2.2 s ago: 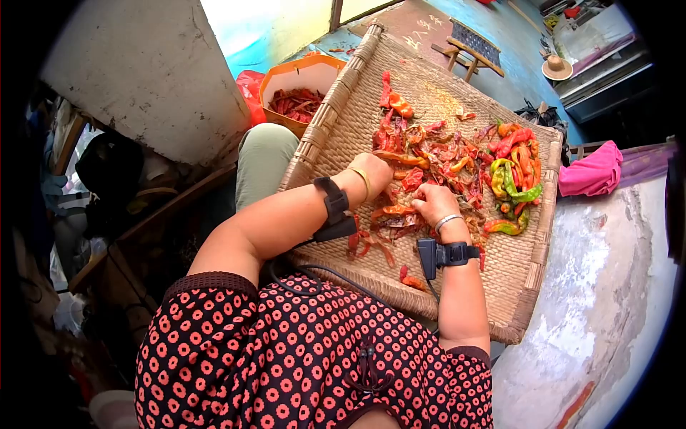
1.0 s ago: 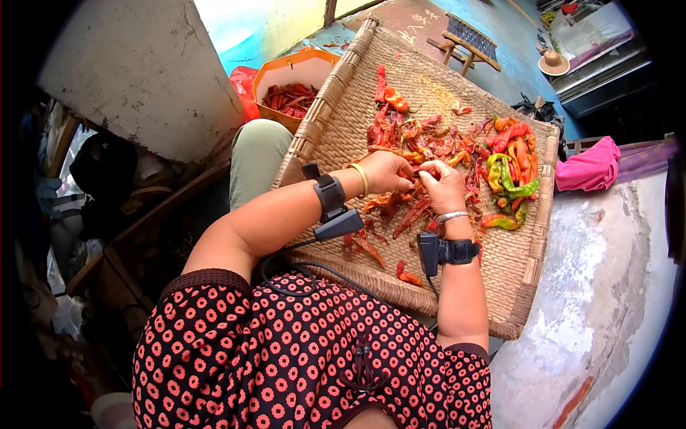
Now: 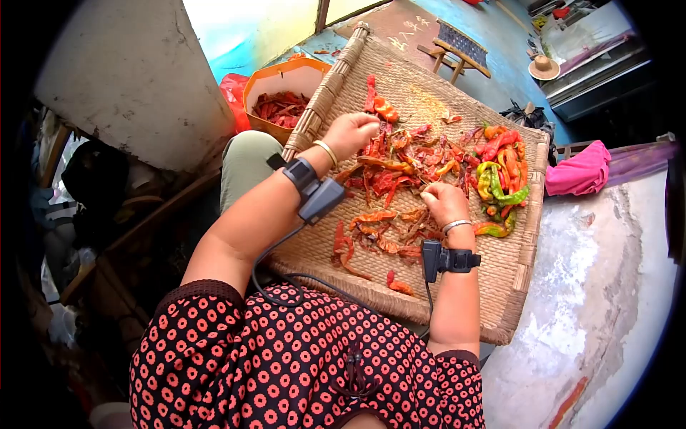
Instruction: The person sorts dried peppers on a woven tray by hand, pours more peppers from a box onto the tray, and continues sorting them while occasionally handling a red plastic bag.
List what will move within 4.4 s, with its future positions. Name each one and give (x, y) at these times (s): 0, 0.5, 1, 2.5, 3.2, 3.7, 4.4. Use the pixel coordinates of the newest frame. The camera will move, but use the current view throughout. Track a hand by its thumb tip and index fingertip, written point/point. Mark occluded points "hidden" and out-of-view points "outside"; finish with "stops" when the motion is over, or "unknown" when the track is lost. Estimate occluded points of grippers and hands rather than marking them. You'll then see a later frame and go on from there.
bright red dried pepper: hidden (397, 199) (405, 164) hidden hidden hidden hidden
small dried red pepper: hidden hidden hidden (413, 185) (391, 166) (312, 82) hidden
left hand: (378, 120)/(378, 122) (390, 189)/(392, 182) (406, 173)/(404, 178) (414, 189)/(411, 190) (383, 166)/(389, 161) (338, 88)/(353, 95) (384, 256)/(377, 255)
right hand: (423, 192)/(427, 191) (410, 190)/(415, 184) (410, 184)/(409, 197) (422, 184)/(421, 182) (447, 168)/(441, 168) (456, 164)/(449, 164) (431, 220)/(429, 224)

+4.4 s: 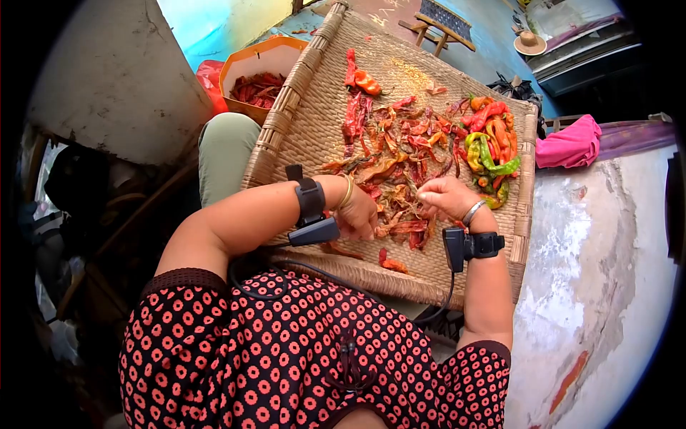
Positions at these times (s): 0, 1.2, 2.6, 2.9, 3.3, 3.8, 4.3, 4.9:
broad dark red dried pepper: hidden (422, 194) (422, 194) (414, 205) (426, 184) (403, 170) (279, 62) hidden
slender red dried pepper: hidden hidden hidden hidden (409, 210) (409, 210) (406, 204) (406, 191)
left hand: (373, 233)/(366, 233) (371, 185)/(370, 183) (391, 184)/(393, 182) (386, 188)/(390, 185) (396, 197)/(398, 190) (396, 189)/(384, 197) (302, 51)/(313, 51) (408, 206)/(399, 211)
right hand: (420, 193)/(419, 197) (445, 204)/(453, 205) (430, 185)/(431, 189) (426, 204)/(429, 195) (425, 189)/(427, 196) (417, 180)/(421, 169) (404, 204)/(413, 199) (406, 188)/(413, 192)

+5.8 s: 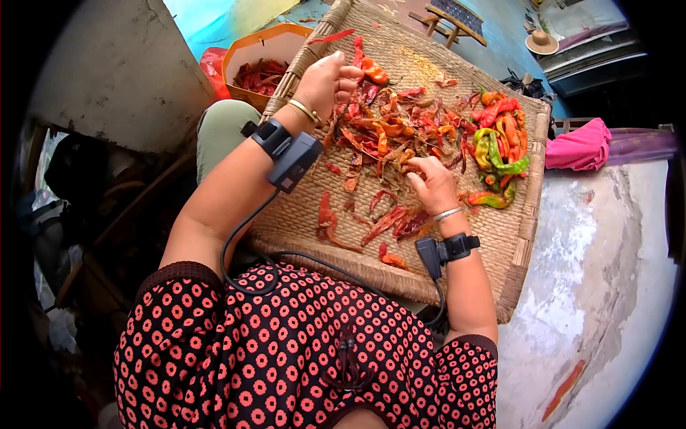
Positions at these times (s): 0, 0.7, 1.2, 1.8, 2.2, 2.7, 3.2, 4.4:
orange hexagonal cardboard box: (263, 64) (263, 64) (263, 64) (269, 63) (259, 7) outside outside (541, 123)
batch of dried red peppers: (259, 76) (259, 76) (259, 76) (266, 72) (253, 11) outside outside (360, 192)
slender red dried pepper: (332, 38) (350, 52) (350, 52) (350, 52) (350, 52) (350, 52) hidden hidden
left hand: (343, 51)/(351, 55) (377, 177)/(384, 174) (272, 12)/(263, 10) (229, 74)/(223, 79) outside outside unknown
right hand: (410, 175)/(411, 158) (420, 185)/(421, 180) (431, 183)/(433, 170) (427, 182)/(430, 169) (425, 186)/(427, 172) (427, 184)/(429, 172) (483, 139)/(452, 135) (609, 189)/(599, 153)

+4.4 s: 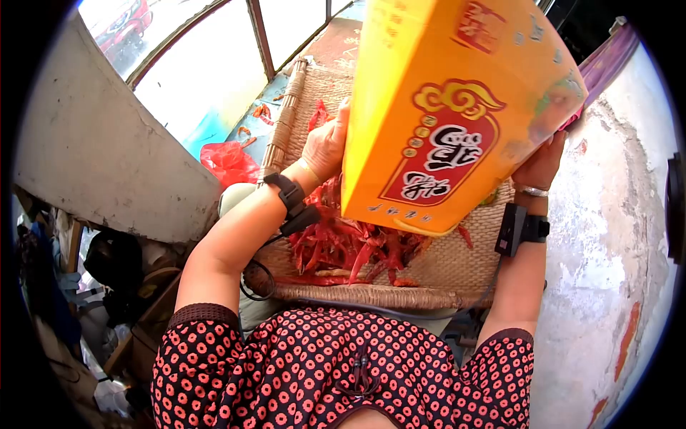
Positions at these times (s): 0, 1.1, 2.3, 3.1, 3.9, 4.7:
orange hexagonal cardboard box: (450, 113) (414, 64) (325, 27) (237, 91) (220, 98) (252, 132)
batch of dried red peppers: (354, 234) (371, 198) stops
left hand: (353, 132)/(346, 97) (361, 98)/(372, 95) (276, 83)/(286, 79) (228, 148)/(237, 141) (224, 143)/(235, 132) (239, 166)/(247, 162)
right hand: (562, 126)/(540, 100) (547, 109)/(524, 82) (490, 147)/(469, 142) (441, 156)/(430, 155) (419, 168)/(413, 165) (426, 180)/(423, 180)

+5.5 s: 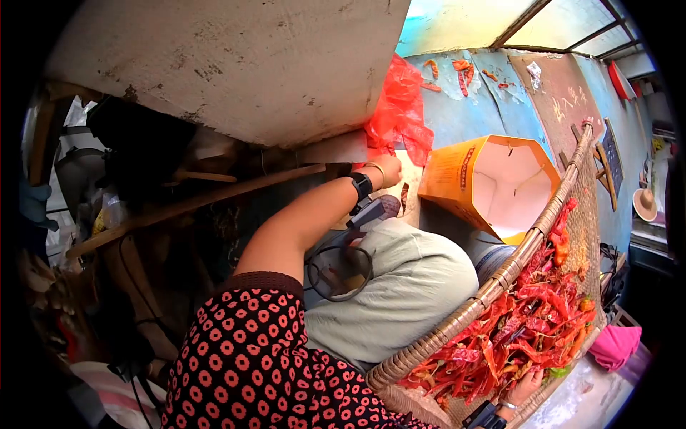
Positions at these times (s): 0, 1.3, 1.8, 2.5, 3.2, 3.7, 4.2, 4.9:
handful of dried peppers: (404, 197) (390, 197) (401, 202) (413, 214) (412, 212) (411, 211) (607, 219) hidden
left hand: (399, 172)/(395, 171) (375, 204)/(375, 201) (400, 194)/(398, 193) (415, 212)/(422, 208) (413, 207)/(414, 204) (411, 208)/(411, 206) (598, 234)/(607, 228) (490, 356)/(517, 347)

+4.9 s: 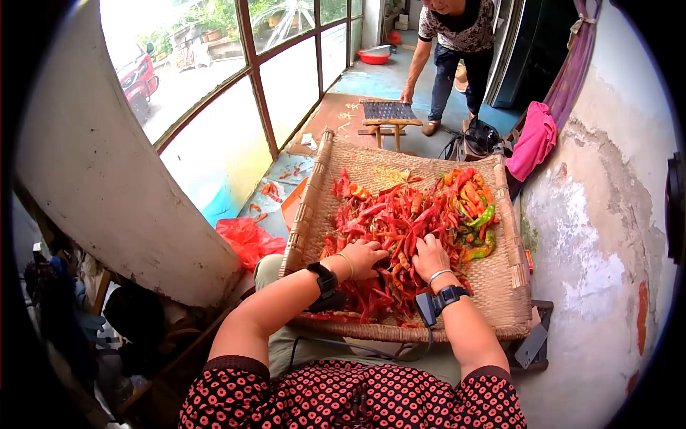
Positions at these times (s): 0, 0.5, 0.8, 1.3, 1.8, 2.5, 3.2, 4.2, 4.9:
left hand: (374, 272)/(386, 249) (340, 211)/(334, 188) (314, 226)/(307, 200) (335, 226)/(330, 206) (402, 279)/(414, 267) (389, 246)/(392, 241) (295, 179)/(304, 185) (291, 234)/(297, 222) (273, 235)/(280, 234)
right hand: (416, 251)/(419, 241) (442, 269)/(451, 272) (432, 280)/(444, 287) (421, 284)/(431, 288) (423, 228)/(422, 227) (402, 234)/(395, 232) (420, 248)/(426, 238) (417, 250)/(418, 239) (416, 249)/(419, 243)

